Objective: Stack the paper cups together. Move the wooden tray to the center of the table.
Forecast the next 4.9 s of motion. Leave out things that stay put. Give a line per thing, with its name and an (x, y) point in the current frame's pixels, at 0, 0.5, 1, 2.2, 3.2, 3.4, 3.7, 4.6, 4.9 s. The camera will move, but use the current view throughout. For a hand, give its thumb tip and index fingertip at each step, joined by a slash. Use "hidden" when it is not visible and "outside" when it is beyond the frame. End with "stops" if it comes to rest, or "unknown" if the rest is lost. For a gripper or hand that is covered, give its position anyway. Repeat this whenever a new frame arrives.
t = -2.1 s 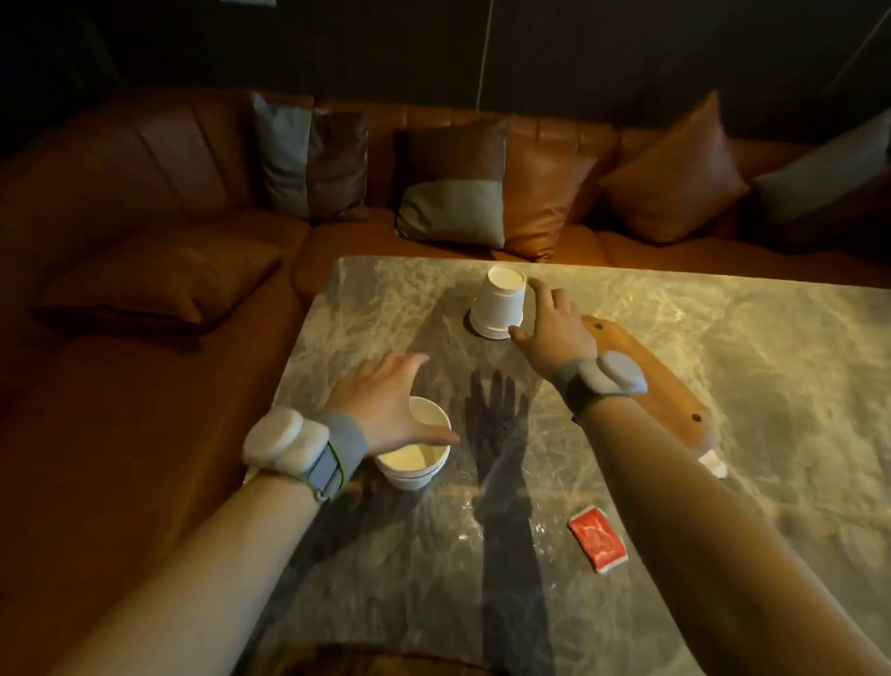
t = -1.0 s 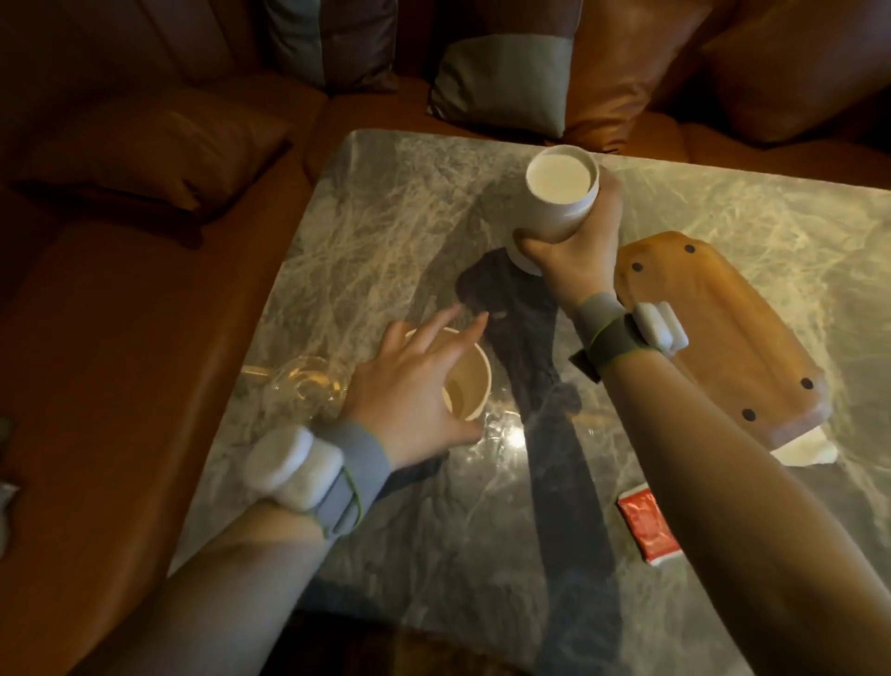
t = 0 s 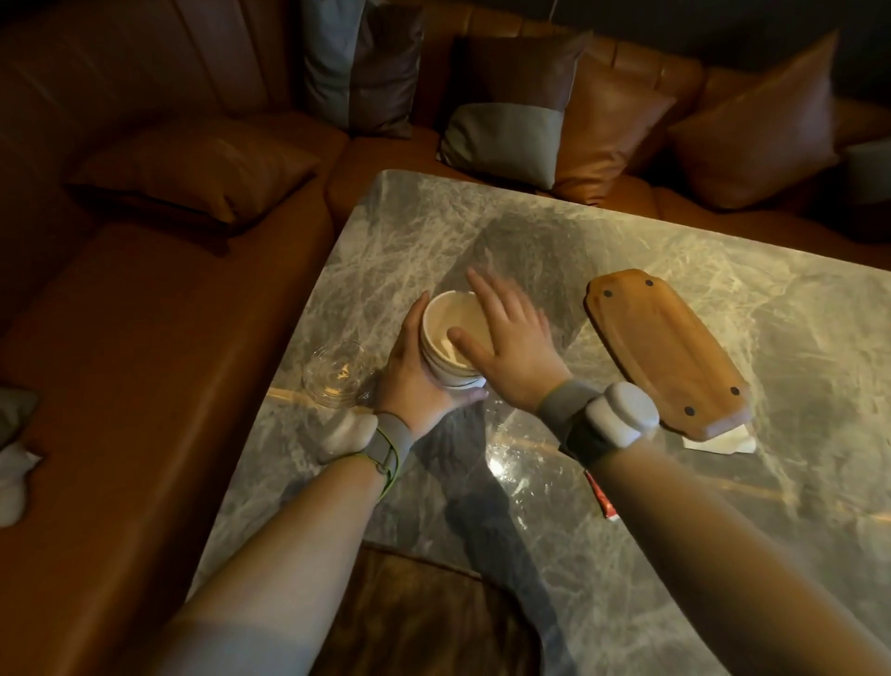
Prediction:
light brown wooden tray: (667, 354) (667, 354) (649, 339) (695, 315) (543, 593) (461, 616) (396, 653) outside outside
left hand: (486, 397)/(435, 292) (462, 386)/(420, 292) (594, 320)/(600, 334) (716, 277)/(717, 311) (421, 517)/(435, 510) (338, 536)/(349, 541) (273, 572)/(270, 574) (248, 586)/(236, 605) (255, 589)/(237, 625)
right hand: (449, 333)/(464, 277) (491, 300)/(506, 269) (681, 334)/(696, 319) (708, 319)/(718, 305) (684, 656)/(671, 627) (599, 659)/(596, 630) (539, 670)/outside (538, 675)/outside (544, 667)/outside

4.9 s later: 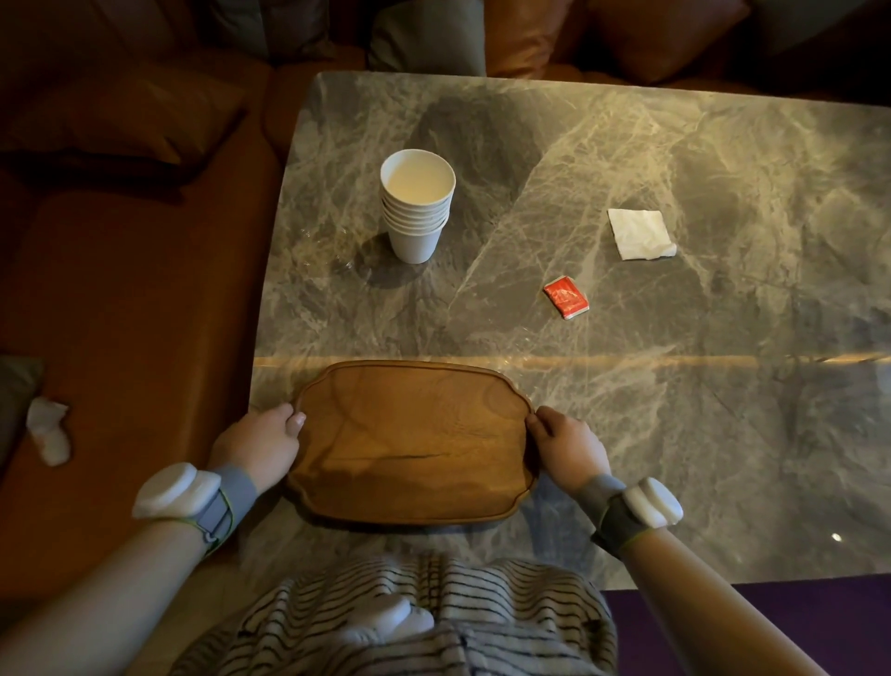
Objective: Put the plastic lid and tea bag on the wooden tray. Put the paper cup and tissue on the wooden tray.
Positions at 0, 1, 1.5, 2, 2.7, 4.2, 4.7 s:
white paper cup stack: (418, 187) (418, 187) (418, 187) (418, 187) (418, 187) (393, 191) (407, 365)
white paper cup stack: (415, 237) (415, 237) (415, 237) (415, 237) (415, 237) (398, 245) hidden
clear plastic lid: (334, 251) (322, 237) (320, 257) (361, 401) (359, 394) (343, 401) (343, 401)
red tea bag: (567, 297) (556, 291) (534, 317) (490, 402) (495, 404) stops
white tissue: (642, 234) (642, 234) (642, 234) (642, 234) (642, 234) (592, 247) (523, 348)
left hand: (299, 407)/(292, 435) (368, 266)/(329, 214) (359, 278)/(322, 238) (389, 422)/(367, 352) (381, 413)/(358, 341) (433, 252)/(380, 218) (431, 441)/(395, 377)
right hand: (528, 412)/(531, 436) (525, 316)/(537, 285) (526, 317)/(541, 292) (475, 407)/(487, 370) (494, 395)/(500, 369) (601, 270)/(600, 264) (525, 385)/(523, 380)

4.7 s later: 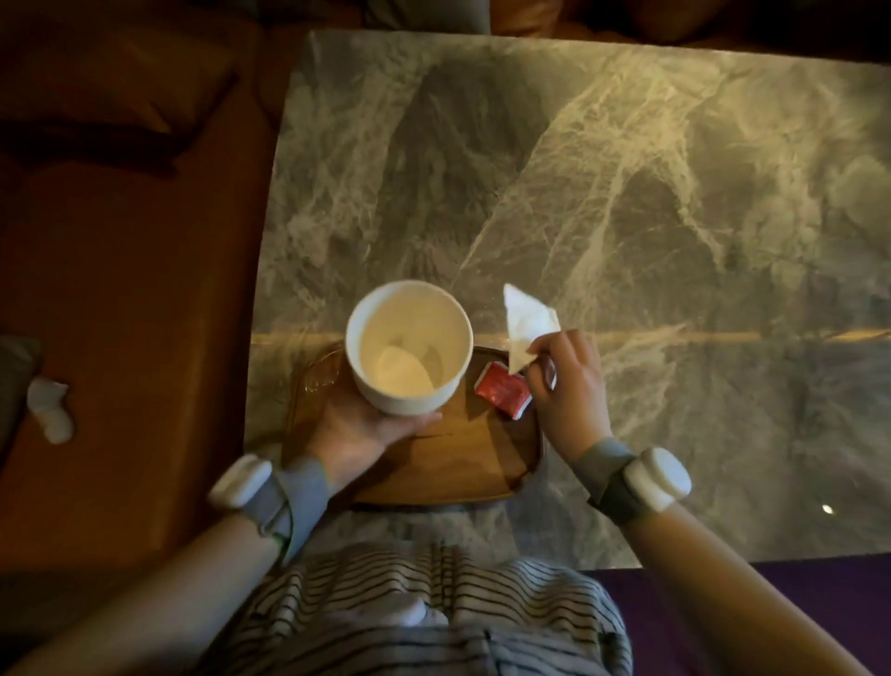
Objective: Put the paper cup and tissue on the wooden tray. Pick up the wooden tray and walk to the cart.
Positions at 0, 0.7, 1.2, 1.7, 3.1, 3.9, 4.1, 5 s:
white paper cup stack: (409, 344) (427, 412) (427, 412) (440, 387) hidden hidden hidden hidden
light brown wooden tray: (425, 443) (425, 443) (409, 477) (381, 437) outside hidden hidden hidden
clear plastic lid: (331, 379) (331, 379) (331, 379) (346, 357) outside hidden hidden hidden
white tissue: (529, 326) (505, 395) (505, 395) (518, 363) outside hidden hidden hidden
left hand: (435, 422)/(397, 357) (334, 455)/(336, 384) (341, 431)/(295, 394) (338, 411)/(305, 377) outside unknown
right hand: (531, 365)/(529, 359) (541, 398)/(546, 382) (496, 407)/(525, 406) (496, 398)/(542, 376) outside unknown

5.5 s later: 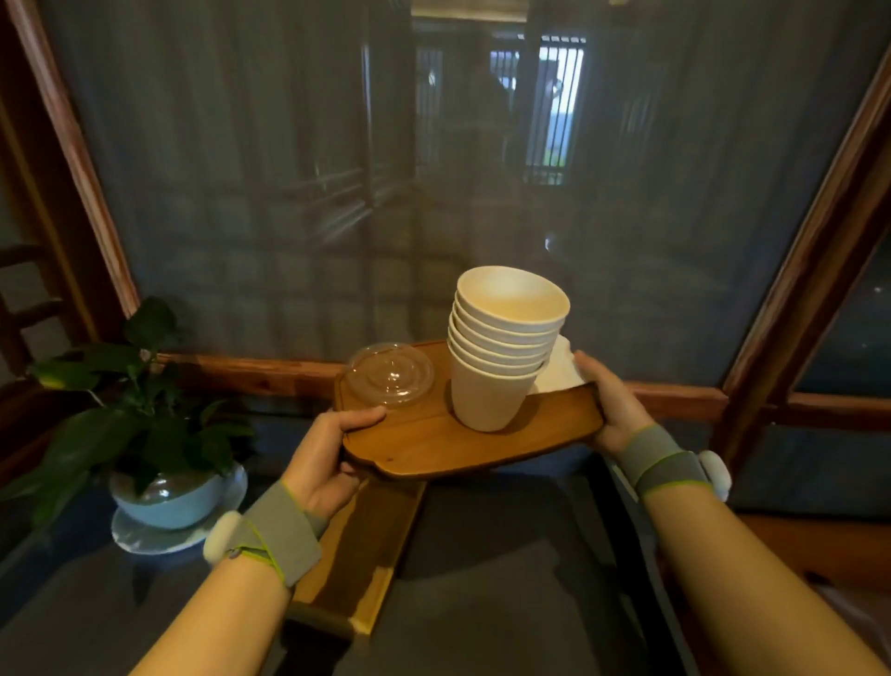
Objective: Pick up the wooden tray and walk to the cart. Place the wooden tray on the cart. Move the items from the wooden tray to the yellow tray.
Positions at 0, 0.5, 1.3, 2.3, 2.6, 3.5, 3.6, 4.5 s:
white paper cup stack: (508, 314) (499, 432) (524, 492) (532, 481) (532, 481) (537, 479) (537, 479) (390, 463)
white paper cup stack: (491, 389) (487, 498) (518, 549) (524, 531) (524, 531) (526, 526) (527, 526) (389, 504)
light brown wooden tray: (452, 425) (447, 529) (485, 574) (501, 558) (498, 559) (496, 545) stops
clear plastic lid: (390, 374) (390, 496) (441, 584) (470, 582) (470, 582) (472, 572) (466, 562) (325, 495)
white tissue: (558, 367) (538, 463) (475, 491) (480, 481) stops
left hand: (385, 416)/(392, 402) (403, 549)/(405, 525) (478, 627)/(462, 598) (518, 622)/(506, 620) (514, 625)/(505, 655) (504, 599)/(469, 527) (495, 584)/(457, 513) (346, 515)/(318, 461)
right hand: (563, 356)/(545, 366) (523, 510)/(517, 495) (544, 528)/(542, 516) (557, 570)/(562, 534) (555, 604)/(562, 557) unknown

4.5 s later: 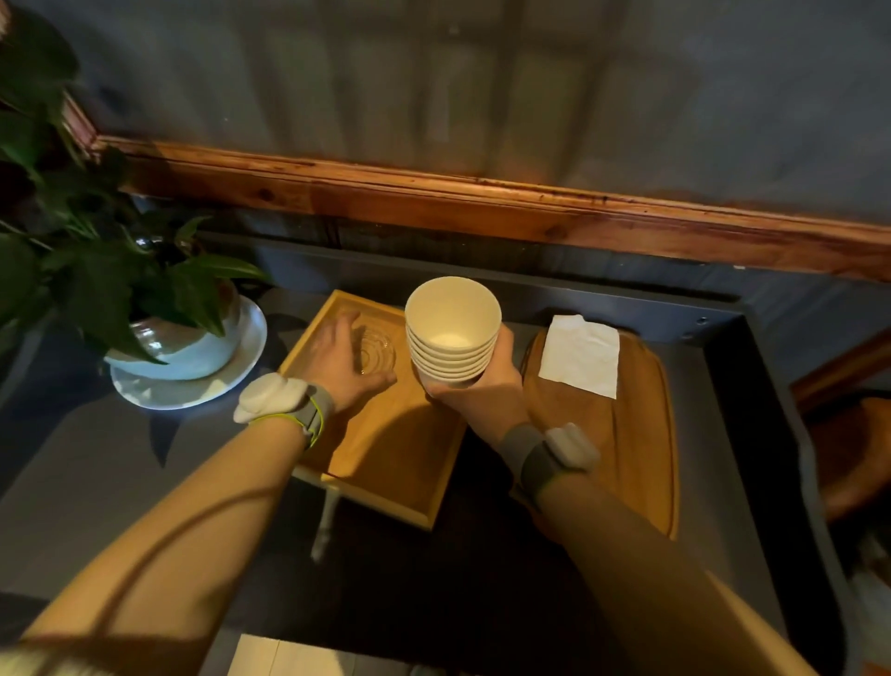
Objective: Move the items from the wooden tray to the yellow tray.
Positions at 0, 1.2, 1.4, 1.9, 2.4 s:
clear plastic lid: (365, 351) (351, 370) stops
red tea bag: hidden (558, 345) (558, 345) (573, 337) (532, 408)
white tissue: (581, 354) (583, 342) (597, 329) (597, 328) (605, 393)
left hand: (394, 378)/(353, 309) (505, 438)/(512, 427) (555, 391)/(558, 366) (570, 347)/(563, 315) (525, 434)/(524, 404)
right hand: (419, 377)/(468, 320) (582, 355)/(584, 336) (604, 337)/(600, 343) (606, 337)/(597, 346) (602, 415)/(582, 416)

